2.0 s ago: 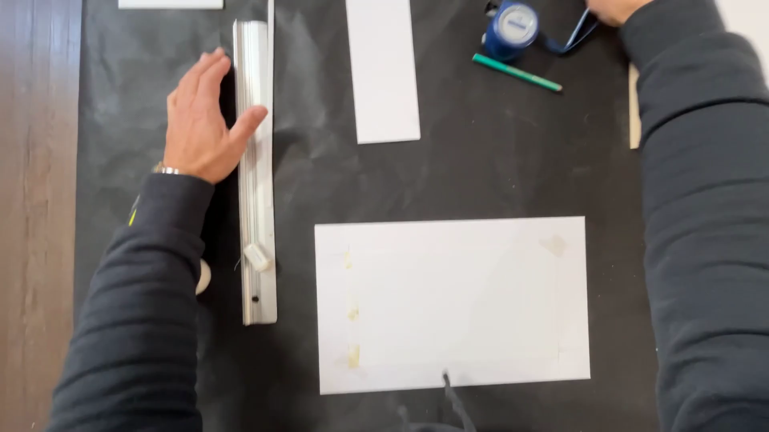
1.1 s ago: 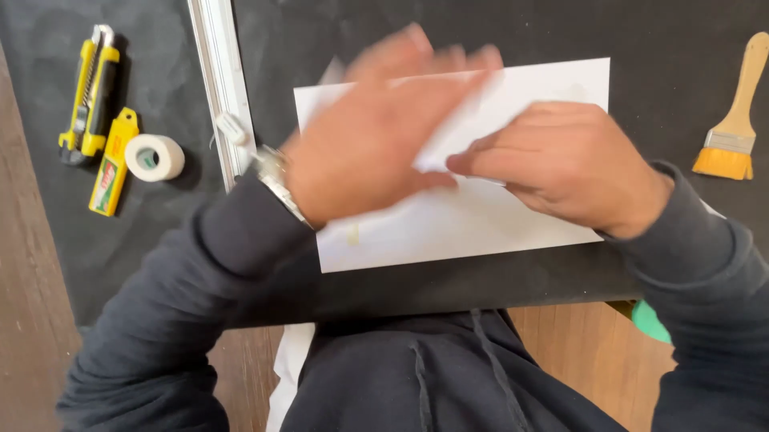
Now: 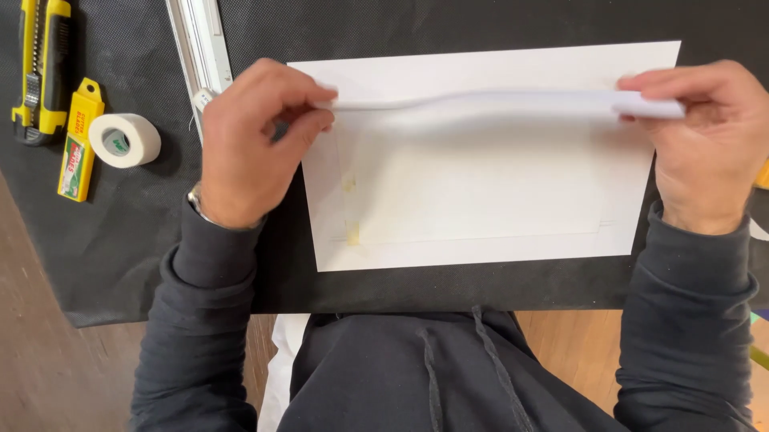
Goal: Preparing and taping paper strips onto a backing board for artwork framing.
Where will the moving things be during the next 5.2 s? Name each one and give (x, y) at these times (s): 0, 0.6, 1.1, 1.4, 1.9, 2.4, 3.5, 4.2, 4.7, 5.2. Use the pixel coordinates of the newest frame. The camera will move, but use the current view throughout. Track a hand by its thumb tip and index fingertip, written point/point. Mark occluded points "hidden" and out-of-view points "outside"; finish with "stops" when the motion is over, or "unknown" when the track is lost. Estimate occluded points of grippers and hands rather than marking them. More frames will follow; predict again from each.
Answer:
white paper strip: (499, 100) (494, 136) (470, 122) (467, 119) (464, 112) (458, 117) (466, 125) (471, 128) (479, 120) (472, 122)
left hand: (324, 114)/(325, 100) (319, 123)/(314, 129) (339, 133)/(314, 92) (338, 132)/(308, 99) (336, 123)/(299, 93) (337, 132)/(302, 103) (340, 135)/(306, 114) (344, 136)/(303, 114) (341, 126)/(313, 102) (347, 127)/(322, 113)
right hand: (635, 97)/(647, 94) (649, 111)/(651, 109) (595, 115)/(616, 126) (587, 116)/(608, 124) (586, 112)/(606, 122) (578, 107)/(602, 117) (584, 132)/(611, 142) (605, 140)/(623, 148) (608, 120)/(627, 134) (646, 79)/(666, 91)

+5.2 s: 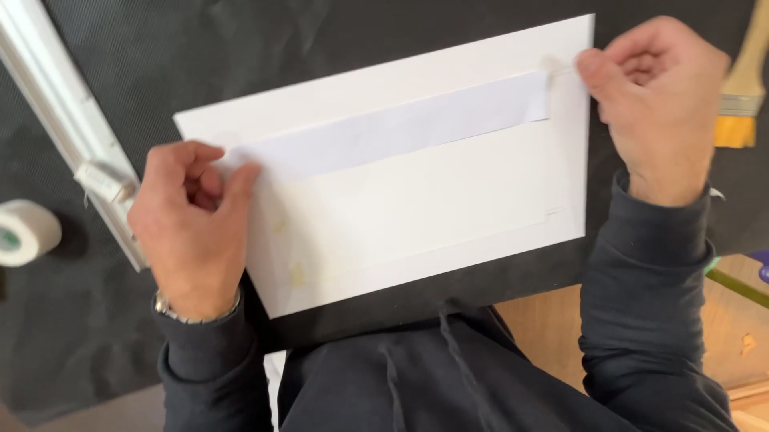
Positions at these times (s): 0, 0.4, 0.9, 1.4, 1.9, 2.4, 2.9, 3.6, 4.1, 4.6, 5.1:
white paper strip: (399, 128) (406, 124) (403, 123) (385, 132) (420, 136) (392, 129) (393, 129) (388, 129) (388, 129) (380, 142) (380, 142)
white tape roll: (24, 233) (24, 233) (24, 233) (24, 233) (24, 233) (24, 233) (24, 233) (24, 233) (24, 233) (24, 233) (270, 223)
right hand: (587, 47)/(610, 58) (544, 76)/(580, 73) (543, 81)/(582, 78) (557, 90)/(590, 85) (581, 99)/(607, 97) (579, 98)/(604, 99) (580, 98)/(604, 99) (576, 93)/(602, 94) (579, 95)/(603, 94) (601, 58)/(605, 86) (523, 157)/(540, 144)

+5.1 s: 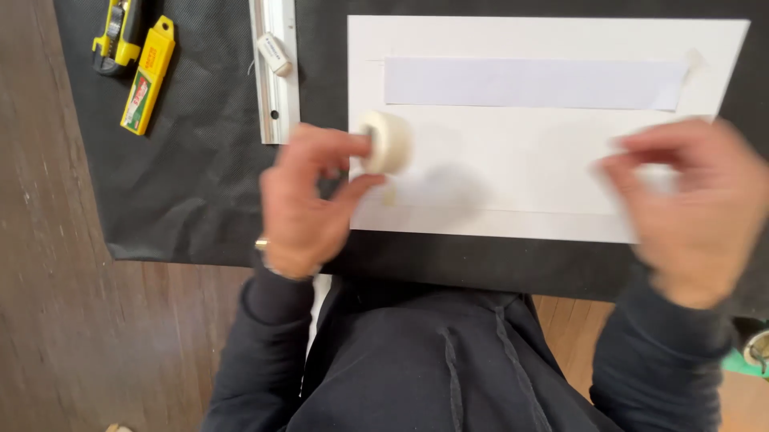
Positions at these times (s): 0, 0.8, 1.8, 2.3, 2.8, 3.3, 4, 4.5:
white tape roll: (384, 143) (457, 166) (454, 185) (450, 171) (475, 173) (474, 180) (482, 185) (487, 186)
left hand: (365, 164)/(336, 137) (452, 199)/(439, 164) (452, 217)/(446, 169) (450, 193)/(459, 160) (452, 178)/(454, 160) (457, 183)/(459, 170) (445, 166)/(433, 144) (447, 158)/(426, 130)
right hand: (629, 153)/(648, 146) (475, 194)/(491, 157) (487, 213)/(498, 202) (484, 209)/(515, 168) (457, 209)/(489, 174) (461, 203)/(476, 185) (449, 214)/(490, 190) (483, 198)/(507, 169)

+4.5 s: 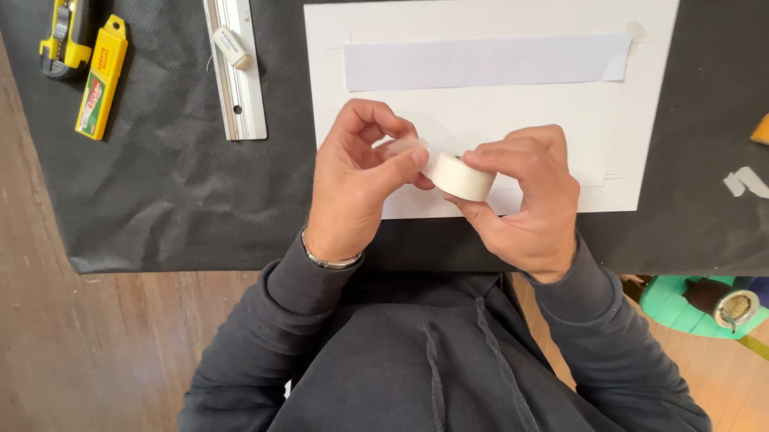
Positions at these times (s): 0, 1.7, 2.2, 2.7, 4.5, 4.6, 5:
white tape roll: (463, 175) hidden hidden hidden (748, 6) stops
length of white tape: hidden outside hidden hidden (580, 15) (571, 6) (462, 135)
left hand: (420, 150)/(398, 124) outside unknown
right hand: (460, 188)/(479, 156) outside outside outside (553, 76)/(560, 57) (569, 76)/(574, 64) (547, 153)/(544, 138)

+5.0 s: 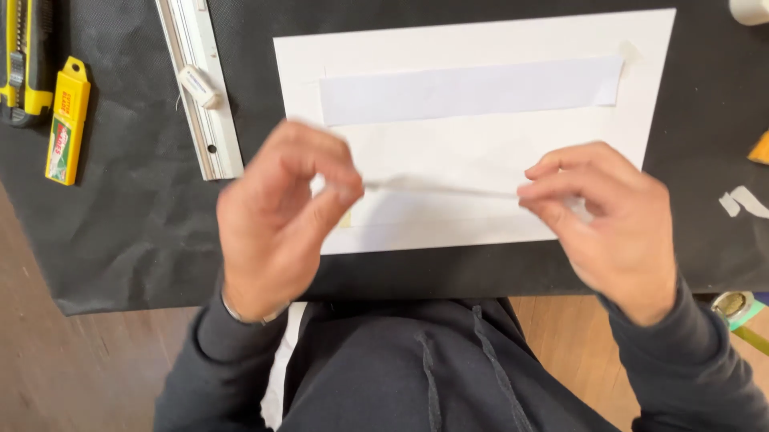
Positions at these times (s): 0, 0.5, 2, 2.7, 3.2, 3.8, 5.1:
length of white tape: (440, 190) (432, 199) (455, 110) (442, 111) (441, 111) (441, 112) hidden
left hand: (362, 187)/(352, 180) (348, 207)/(342, 194) (350, 114)/(322, 85) (353, 110)/(331, 79) (354, 112)/(339, 87) (354, 112)/(336, 84) (323, 129)/(311, 103)
right hand: (531, 196)/(528, 182) (517, 198)/(516, 183) (580, 105)/(601, 82) (531, 99)/(548, 93) (528, 105)/(548, 95) (525, 104)/(554, 84) (346, 139)/(354, 90)

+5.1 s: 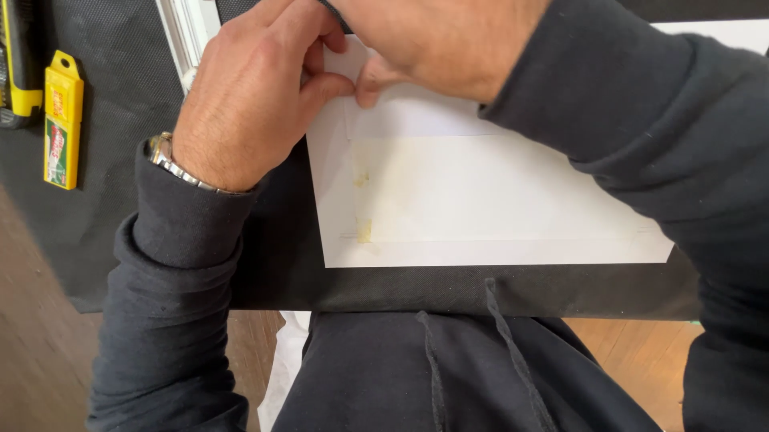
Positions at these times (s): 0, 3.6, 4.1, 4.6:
left hand: (342, 82)/(330, 48) (302, 152)/(259, 112) (310, 160)/(269, 115) (331, 150)/(298, 112)

